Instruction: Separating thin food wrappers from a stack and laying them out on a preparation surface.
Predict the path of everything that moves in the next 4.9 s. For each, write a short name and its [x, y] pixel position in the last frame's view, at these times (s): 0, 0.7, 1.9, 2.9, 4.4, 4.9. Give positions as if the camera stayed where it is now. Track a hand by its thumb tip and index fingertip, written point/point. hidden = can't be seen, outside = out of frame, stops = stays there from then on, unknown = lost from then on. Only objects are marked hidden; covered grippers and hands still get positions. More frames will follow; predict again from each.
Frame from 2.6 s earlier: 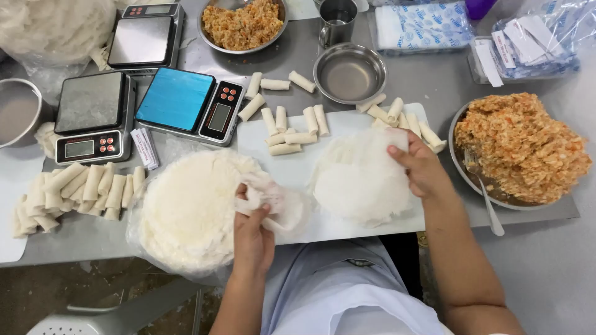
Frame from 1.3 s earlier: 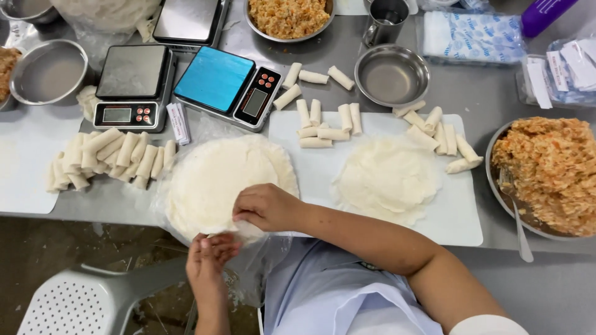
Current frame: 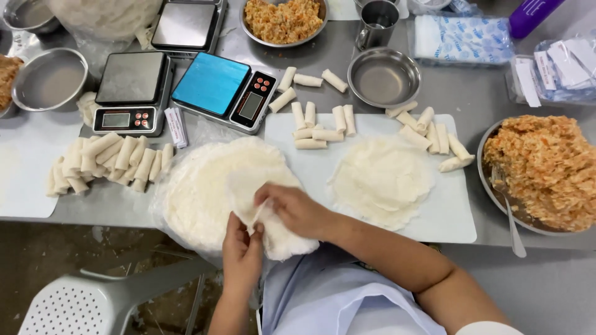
small bunch of wrappers: [270, 214] [307, 229] [339, 198] [329, 201] [332, 207] [335, 218]
thin round wrapper: hidden hidden [496, 167] [386, 177] stops
left hand: [259, 226]/[258, 217] [287, 216]/[281, 207] [306, 192]/[306, 198] [317, 229]/[312, 219] [307, 236]/[313, 221] [310, 216]/[307, 201]
right hand: [278, 205]/[258, 206] [296, 206]/[299, 197] [521, 149]/[532, 148] [323, 229]/[321, 231] [343, 208]/[340, 205] [329, 205]/[337, 207]

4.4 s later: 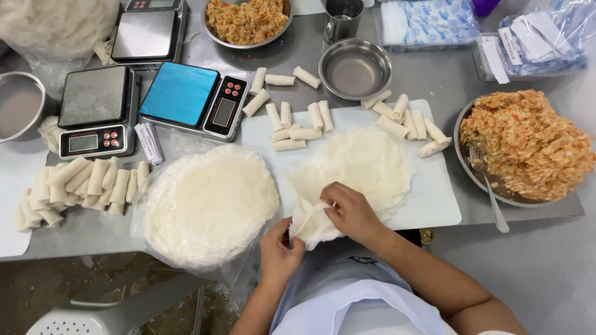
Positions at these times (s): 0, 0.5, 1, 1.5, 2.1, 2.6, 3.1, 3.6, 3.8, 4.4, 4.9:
small bunch of wrappers: [317, 207] [321, 217] [324, 221] [326, 226] [321, 221] [320, 218] [326, 225] [325, 220] stops
left hand: [295, 239]/[299, 223] [296, 218]/[291, 203] [305, 209]/[300, 216] [300, 208]/[302, 208] [301, 195]/[301, 190] [299, 197]/[298, 196] [303, 208]/[301, 195] [298, 210]/[303, 193] [312, 213]/[303, 195] [304, 210]/[307, 208] [293, 201]/[301, 207]
right hand: [327, 207]/[324, 203] [313, 205]/[322, 206] [315, 204]/[315, 197] [323, 204]/[327, 197] [325, 204]/[317, 181] [309, 191]/[313, 187] [308, 205]/[316, 203] [324, 201]/[331, 203] [325, 200]/[331, 188] [331, 197]/[334, 194] [335, 196]/[336, 197]

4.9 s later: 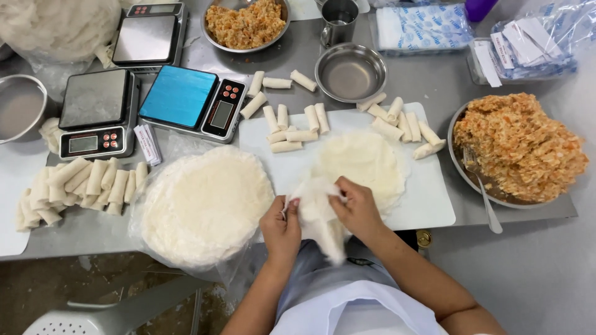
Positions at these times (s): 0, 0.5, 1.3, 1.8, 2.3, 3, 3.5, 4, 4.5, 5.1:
small bunch of wrappers: [321, 219] [332, 214] [322, 204] [316, 219] [321, 237] [332, 216] [330, 194] [316, 195] [317, 207] [307, 207]
thin round wrapper: hidden [339, 190] [347, 167] [347, 167] [347, 167] [347, 167] [347, 167] hidden hidden hidden
thin round wrapper: hidden hidden hidden hidden hidden [346, 199] [440, 158] [356, 169] stops
left hand: [290, 201]/[298, 207] [306, 205]/[314, 209] [290, 210]/[285, 202] [294, 218]/[294, 200] [295, 222]/[299, 202] [304, 201]/[315, 200] [292, 189]/[291, 185] [302, 227]/[299, 214] [295, 220]/[292, 202] [277, 195]/[283, 185]
right hand: [332, 196]/[333, 197] [337, 195]/[353, 183] [397, 140]/[428, 122] [313, 206]/[305, 208] [317, 211]/[307, 208] [364, 181]/[373, 180] [458, 156]/[449, 128] [303, 229]/[311, 226] [310, 212]/[315, 201] [344, 162]/[342, 162]

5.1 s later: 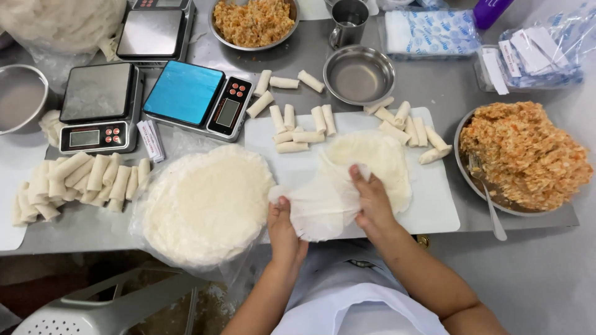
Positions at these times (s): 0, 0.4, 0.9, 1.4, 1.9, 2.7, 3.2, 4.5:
small bunch of wrappers: [312, 209] [255, 227] [326, 238] [359, 174] [364, 172] stops
thin round wrapper: [335, 194] [441, 170] [360, 180] hidden hidden hidden hidden hidden
small bunch of wrappers: hidden hidden hidden [210, 199] [231, 204] [273, 189] [284, 193] [275, 194]
left hand: [281, 196]/[287, 186] [211, 218]/[217, 209] [329, 236]/[325, 219] [203, 230]/[202, 218] [212, 229]/[216, 216] [256, 210]/[265, 190] [269, 205]/[272, 186] [260, 205]/[251, 180]
right hand: [351, 165]/[349, 165] [479, 144]/[472, 146] [370, 183]/[381, 160] [316, 173]/[319, 154] [272, 191]/[275, 132] [270, 230]/[282, 221] [285, 201]/[296, 202] [299, 182]/[291, 181]

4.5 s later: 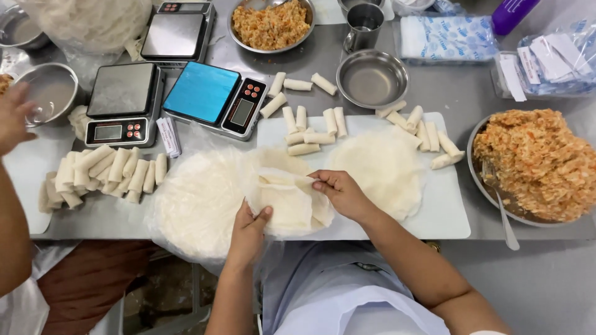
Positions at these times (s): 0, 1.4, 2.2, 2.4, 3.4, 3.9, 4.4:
small bunch of wrappers: [287, 195] [185, 241] [276, 199] [298, 221] [328, 226] [327, 226] [326, 220]
small bunch of wrappers: hidden [275, 158] [247, 166] stops
thin round wrapper: hidden hidden hidden [291, 198] [390, 165] stops
thin round wrapper: hidden hidden hidden hidden [335, 203] [347, 206] [378, 198]
left hand: [271, 206]/[264, 181] [151, 280]/[137, 246] [284, 224]/[264, 192] [271, 209]/[274, 196] [313, 221]/[313, 207] [320, 220]/[324, 206] [303, 218]/[297, 205]
right hand: [311, 184]/[303, 183] [299, 126]/[293, 114] [283, 190]/[290, 186] [310, 167]/[306, 160] [338, 202]/[340, 184] [360, 172]/[355, 173] [408, 167]/[422, 173]

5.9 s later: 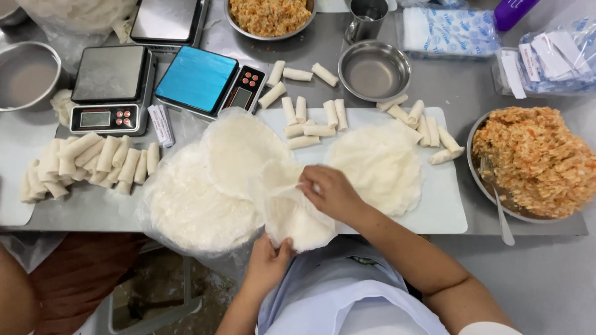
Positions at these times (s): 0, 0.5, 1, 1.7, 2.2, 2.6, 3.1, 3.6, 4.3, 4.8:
small bunch of wrappers: [293, 209] [304, 226] [305, 227] [318, 227] [328, 223] [324, 226] [322, 226] [321, 226] [327, 222] [331, 212]
left hand: [289, 237]/[292, 236] [287, 229]/[291, 214] [293, 244]/[296, 220] [294, 233]/[305, 195] [316, 224]/[307, 235] [306, 222]/[317, 219] [305, 217]/[317, 194] [306, 226]/[322, 189] [312, 206]/[326, 201] [322, 235]/[328, 205]
right hand: [297, 185]/[307, 188] [288, 221]/[301, 210] [304, 208]/[316, 204] [326, 185]/[335, 183] [325, 205]/[325, 205] [314, 206]/[314, 201] [334, 171]/[323, 186] [336, 186]/[337, 183] [345, 181]/[332, 177] [349, 193]/[336, 186]

